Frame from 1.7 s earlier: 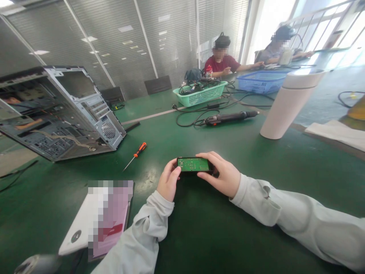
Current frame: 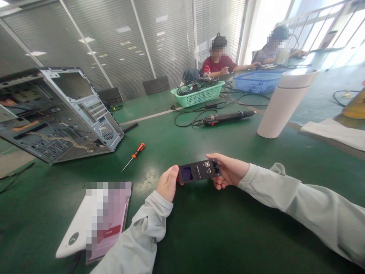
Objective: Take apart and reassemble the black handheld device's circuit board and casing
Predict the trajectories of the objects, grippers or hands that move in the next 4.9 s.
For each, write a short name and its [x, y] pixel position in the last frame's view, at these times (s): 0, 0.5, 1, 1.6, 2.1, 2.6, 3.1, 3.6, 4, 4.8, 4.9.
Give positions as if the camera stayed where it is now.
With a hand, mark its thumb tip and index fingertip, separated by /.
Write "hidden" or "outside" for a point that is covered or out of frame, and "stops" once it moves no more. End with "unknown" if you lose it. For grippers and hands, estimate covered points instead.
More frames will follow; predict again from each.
black device casing: [200, 170] [198, 168] [197, 168] [198, 172] [198, 174] [197, 176] [197, 176] [197, 177] [197, 179] stops
green circuit board: hidden hidden [193, 164] [196, 169] stops
left hand: [177, 164]/[182, 179] [178, 166]/[184, 165] [186, 172]/[184, 165] [188, 174]/[186, 167] [188, 174]/[187, 169] [186, 172]/[186, 166] [186, 172]/[186, 166] [186, 171]/[185, 166] [196, 184]/[188, 166] [199, 186]/[191, 173] [199, 187]/[191, 173]
right hand: [207, 156]/[211, 174] [205, 157]/[203, 164] [206, 164]/[201, 152] [212, 171]/[200, 159] [200, 175]/[197, 164] [199, 176]/[196, 164] [198, 180]/[197, 167] [199, 178]/[197, 167] [200, 174]/[199, 165] stops

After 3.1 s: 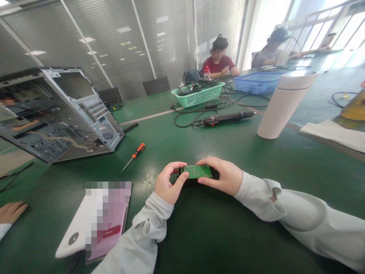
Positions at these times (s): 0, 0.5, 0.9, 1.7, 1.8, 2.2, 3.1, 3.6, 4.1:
black device casing: [197, 177] [197, 177] [197, 179] [197, 182] [197, 182] [199, 184] [198, 189] [198, 185] [201, 186]
green circuit board: [197, 172] [198, 172] [198, 169] [199, 170] [199, 170] [199, 169] [195, 178] [186, 163] [172, 158]
left hand: [186, 172]/[187, 166] [186, 172]/[185, 166] [196, 184]/[188, 166] [199, 187]/[191, 173] [199, 187]/[191, 173] [200, 189]/[193, 172] [184, 168]/[185, 179] [171, 160]/[180, 169] [157, 156]/[171, 166]
right hand: [198, 180]/[197, 167] [199, 178]/[197, 168] [200, 174]/[199, 165] [201, 173]/[201, 165] [201, 173]/[201, 165] [202, 169]/[201, 166] [201, 202]/[195, 156] [199, 192]/[197, 151] [202, 175]/[196, 161]

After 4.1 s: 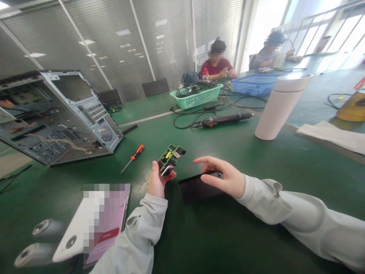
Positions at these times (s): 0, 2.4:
green circuit board: [171, 160] [180, 163]
left hand: [156, 158]/[170, 168] [165, 162]/[173, 169]

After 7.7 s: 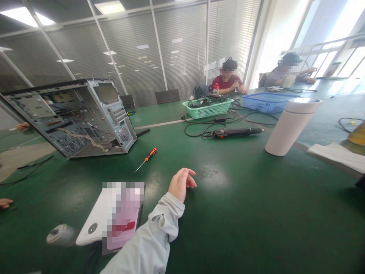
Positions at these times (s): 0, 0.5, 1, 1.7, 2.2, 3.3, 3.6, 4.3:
black device casing: hidden [237, 179] [200, 174] [202, 176] [211, 176] [213, 179] [213, 181] [213, 188]
green circuit board: hidden [235, 178] [198, 171] [200, 173] hidden [209, 170] [207, 173] [202, 179]
left hand: [187, 168]/[194, 175] [185, 167]/[193, 172] [186, 168]/[190, 166] [189, 173]/[192, 166] [191, 170]/[198, 175] [204, 178]/[198, 182] [204, 176]/[199, 184] [196, 174]/[200, 173]

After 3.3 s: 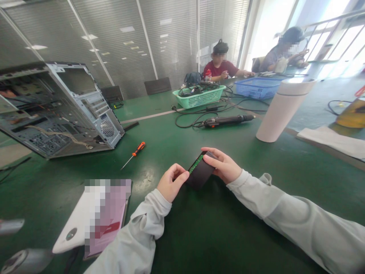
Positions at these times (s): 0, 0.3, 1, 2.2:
black device casing: [201, 172] [200, 174] [201, 181] [204, 152]
green circuit board: [196, 163] [194, 166] [189, 172] [180, 165]
left hand: [190, 172]/[185, 176] [190, 170]/[186, 178] [183, 168]/[188, 166] [169, 165]/[175, 165]
right hand: [201, 158]/[201, 151] [199, 157]/[199, 160] [197, 164]/[195, 161] [210, 151]/[202, 162]

